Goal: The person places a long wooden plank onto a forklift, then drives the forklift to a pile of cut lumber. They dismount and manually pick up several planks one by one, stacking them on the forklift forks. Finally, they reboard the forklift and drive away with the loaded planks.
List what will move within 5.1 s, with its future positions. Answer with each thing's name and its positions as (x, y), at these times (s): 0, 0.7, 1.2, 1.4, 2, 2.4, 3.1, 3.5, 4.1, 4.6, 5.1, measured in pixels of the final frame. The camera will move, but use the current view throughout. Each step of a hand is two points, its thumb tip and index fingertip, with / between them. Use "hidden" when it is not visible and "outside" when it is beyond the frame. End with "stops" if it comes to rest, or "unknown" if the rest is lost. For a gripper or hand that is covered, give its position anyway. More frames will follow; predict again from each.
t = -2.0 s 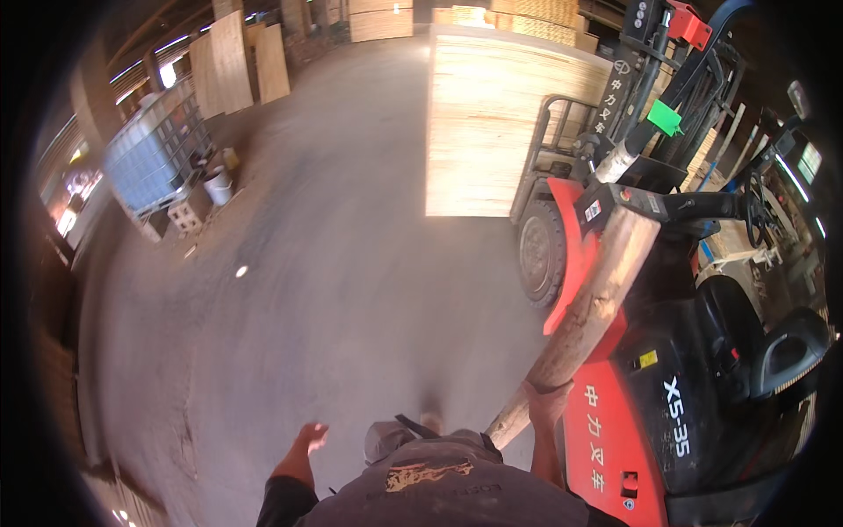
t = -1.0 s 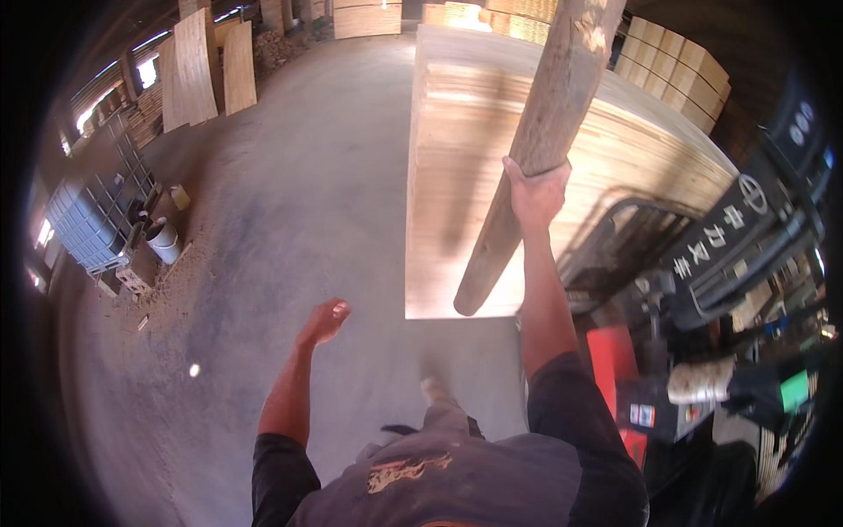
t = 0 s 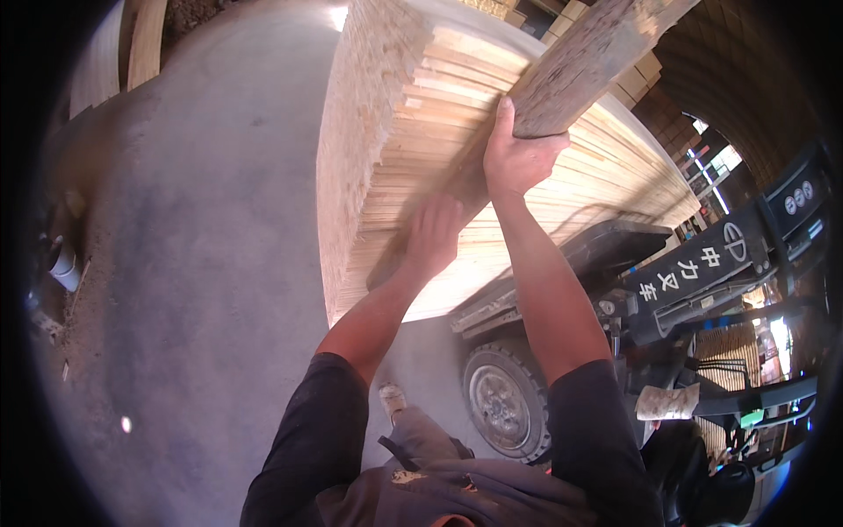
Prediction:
long wooden plank: (507, 142) (520, 118) (527, 102) (527, 97) (527, 80) (531, 64) (522, 66) (522, 57) (574, 354) outside hidden
left hand: (454, 226)/(455, 203) (450, 220)/(453, 195) (450, 218)/(451, 195) (455, 220)/(450, 191) outside/(391, 5) (386, 5)/(367, 8) (404, 3)/(386, 6) (475, 36)/(459, 12) (470, 53)/(471, 40) (468, 64)/(452, 43) outside
right hand: (499, 100)/(558, 129) (536, 52)/(593, 84) (537, 26)/(598, 61) (538, 32)/(594, 68) (519, 34)/(572, 49) (513, 27)/(564, 37) (506, 23)/(558, 38) (501, 28)/(571, 41) (580, 339)/(620, 359) outside unknown

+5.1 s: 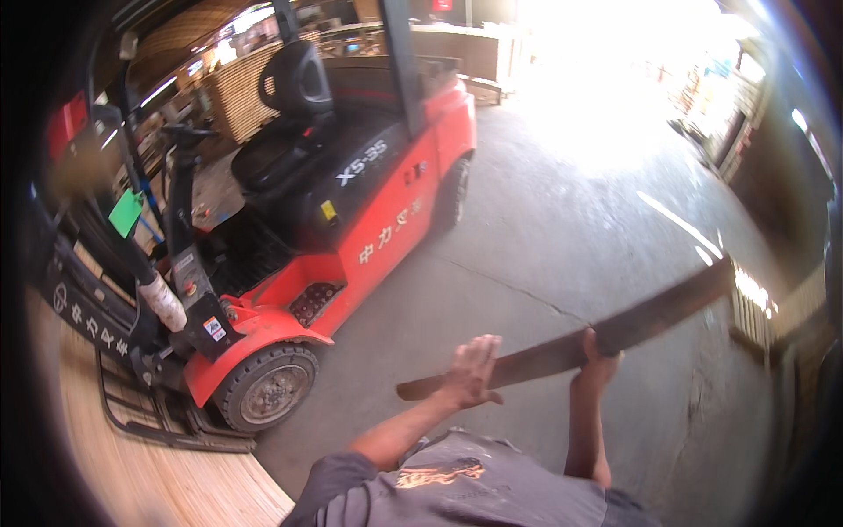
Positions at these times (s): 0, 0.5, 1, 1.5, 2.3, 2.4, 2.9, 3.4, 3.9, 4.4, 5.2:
long wooden plank: (580, 347) (471, 237) (497, 100) (434, 36) hidden hidden hidden hidden hidden hidden hidden
left hand: (495, 394)/(489, 345) (495, 263)/(511, 244) (394, 141)/(390, 125) (276, 165)/(270, 154) (124, 135)/(121, 148) (125, 148)/(125, 157) (133, 170)/(136, 176) (120, 153)/(134, 158) (92, 212)/(95, 220) (134, 171)/(127, 198) (195, 165)/(200, 174)
right hand: (590, 339)/(602, 334) (554, 275)/(578, 239) (524, 171)/(536, 159) (433, 35)/(436, 40) (273, 158)/(273, 149) (277, 162)/(278, 151) (300, 174)/(303, 173) (272, 151)/(276, 152) (217, 129)/(216, 132) (200, 125)/(197, 129) (204, 122)/(200, 128)

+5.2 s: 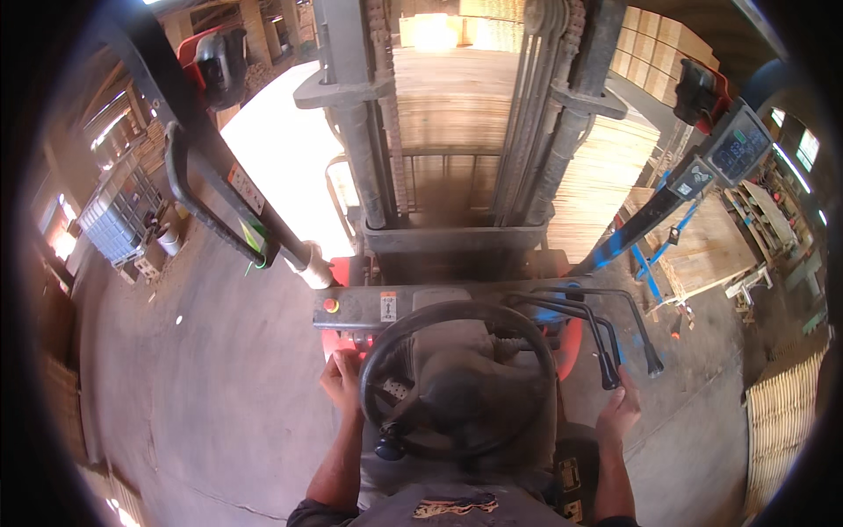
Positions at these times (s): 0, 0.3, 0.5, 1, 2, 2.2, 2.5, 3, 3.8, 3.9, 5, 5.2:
red forklift: (448, 310) (433, 305) (445, 310) (509, 316) (536, 319) (529, 311) (512, 289) (587, 388) (563, 444) (562, 442) (558, 407) (558, 409)
black steering wheel: (457, 382) (457, 382) (456, 379) (455, 374) (489, 380) (500, 371) (515, 349) (569, 449) (576, 477) (576, 475) (584, 449) (582, 449)
black control lever: (609, 373) (607, 365) (604, 373) (601, 380) (595, 370) (596, 344) (599, 318) (620, 402) (631, 440) (631, 438) (626, 406) (627, 408)
left hand: (336, 345)/(355, 353) (324, 352)/(338, 341) (426, 456)/(422, 434) (493, 327)/(501, 324) (455, 428)/(454, 427) (518, 428)/(507, 429) (530, 402)/(526, 405) (569, 488)/(564, 483) (634, 463)/(624, 464) (631, 466)/(622, 467) (618, 421)/(614, 423) (617, 420)/(612, 423)
right hand: (620, 388)/(624, 370) (609, 365)/(618, 354) (599, 373)/(611, 363) (587, 382)/(600, 372) (582, 367)/(593, 360) (589, 348)/(598, 339) (583, 303)/(590, 305) (611, 393)/(616, 388) (620, 425)/(626, 419) (621, 425)/(626, 418) (621, 403)/(625, 399) (622, 405)/(625, 400)

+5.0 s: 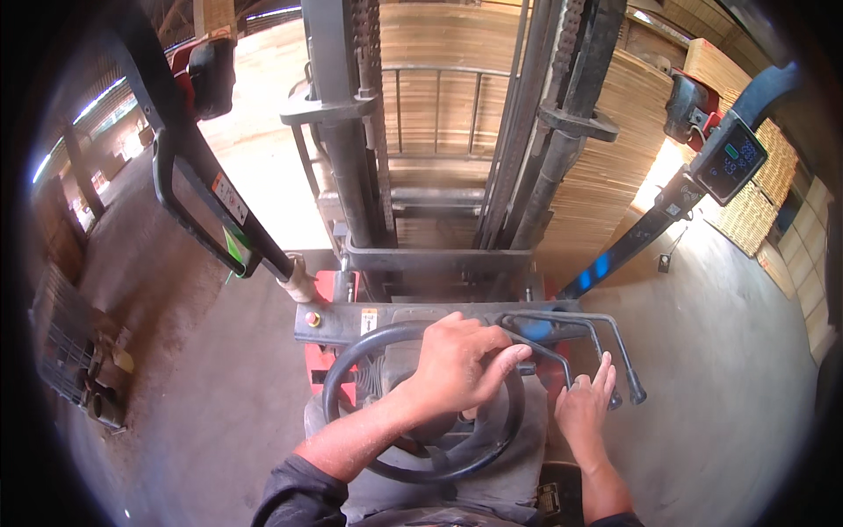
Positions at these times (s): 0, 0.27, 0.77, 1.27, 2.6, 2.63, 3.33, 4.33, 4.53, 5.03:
red forklift: (435, 316) (430, 313) (425, 326) (423, 321) (414, 320) (417, 321) (412, 316) (425, 310) (437, 309) (450, 311)
black steering wheel: (424, 402) (414, 392) (401, 390) (401, 378) (399, 382) (399, 384) (396, 380) (458, 383) (458, 376) (463, 375)
left hand: (515, 350)/(504, 354) (508, 337)/(495, 341) (488, 323)/(472, 327) (545, 433)/(519, 419) (413, 489)/(388, 477) (416, 493)/(391, 479) (345, 329)/(344, 339) (603, 405)/(576, 399) (596, 415)/(571, 409) (578, 435)/(554, 430)
right hand: (567, 394)/(576, 388) (566, 391)/(575, 385) (566, 389)/(575, 385) (560, 374)/(566, 373) (563, 351)/(578, 355) (563, 351)/(578, 355) (562, 352)/(572, 353) (603, 316)/(615, 305) (601, 311)/(612, 298) (599, 299)/(608, 281)

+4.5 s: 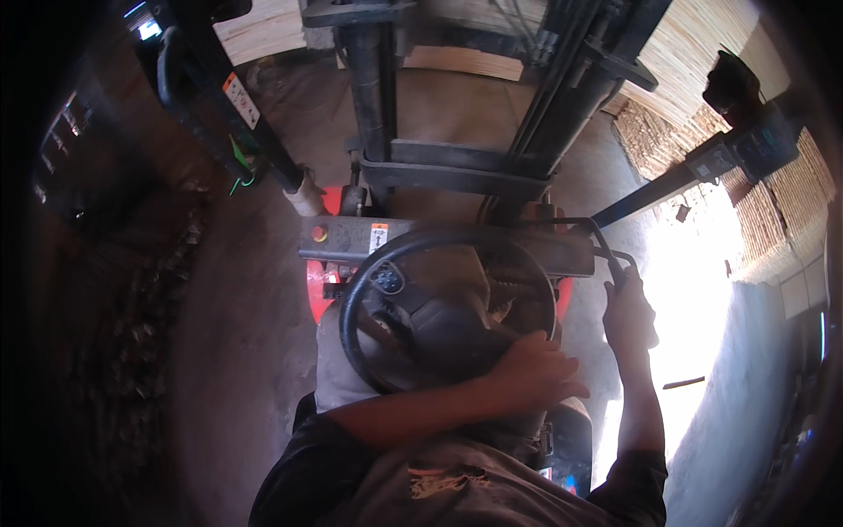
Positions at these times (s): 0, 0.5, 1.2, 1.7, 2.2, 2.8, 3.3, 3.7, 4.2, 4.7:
red forklift: (441, 241) (454, 246) (458, 240) (494, 241) (483, 237) (456, 247) (484, 250) (509, 250) (506, 249) (493, 259)
black steering wheel: (448, 319) (453, 318) (481, 318) (508, 321) (498, 318) (486, 312) (499, 324) (501, 317) (511, 317) (511, 327)
left hand: (579, 398)/(556, 384) (555, 413)/(533, 400) (438, 372)/(415, 368) (559, 229)/(545, 244) (618, 286)/(593, 285) (608, 372)/(584, 361) (616, 285)/(598, 284) (437, 345)/(431, 359) (618, 320)/(600, 313) (463, 265)/(463, 274)
right hand: (612, 287)/(626, 277) (613, 274)/(627, 258) (621, 268)/(631, 249) (618, 267)/(633, 246) (619, 279)/(632, 260) (610, 311)/(623, 292) (605, 314)/(632, 288) (621, 273)/(648, 238) (614, 299)/(638, 273) (679, 258)/(680, 234)

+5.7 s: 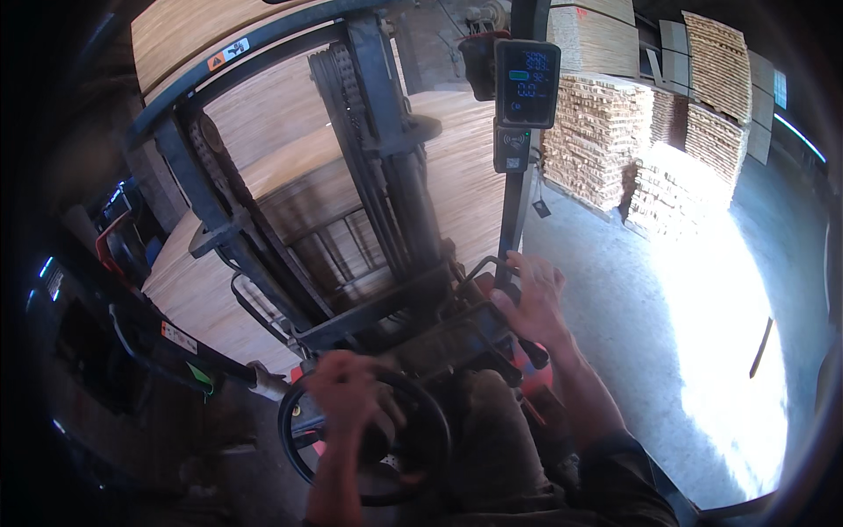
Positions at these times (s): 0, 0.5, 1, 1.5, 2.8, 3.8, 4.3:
red forklift: (395, 369) (404, 364) (406, 356) (410, 341) (402, 355) (386, 356) (363, 366)
black steering wheel: (365, 437) (368, 432) (375, 424) (389, 411) (385, 413) (383, 413) (369, 415)
left hand: (357, 366)/(361, 375) (464, 484)/(439, 488) (425, 366)/(412, 379) (469, 362)/(450, 370) (403, 456)/(367, 431) (508, 441)/(496, 427) (436, 338)/(428, 344)
right hand: (494, 295)/(511, 255) (492, 296)/(510, 254) (517, 329)/(529, 295) (532, 334)/(539, 315) (513, 359)/(516, 332) (509, 357)/(515, 331) (518, 356)/(520, 330)

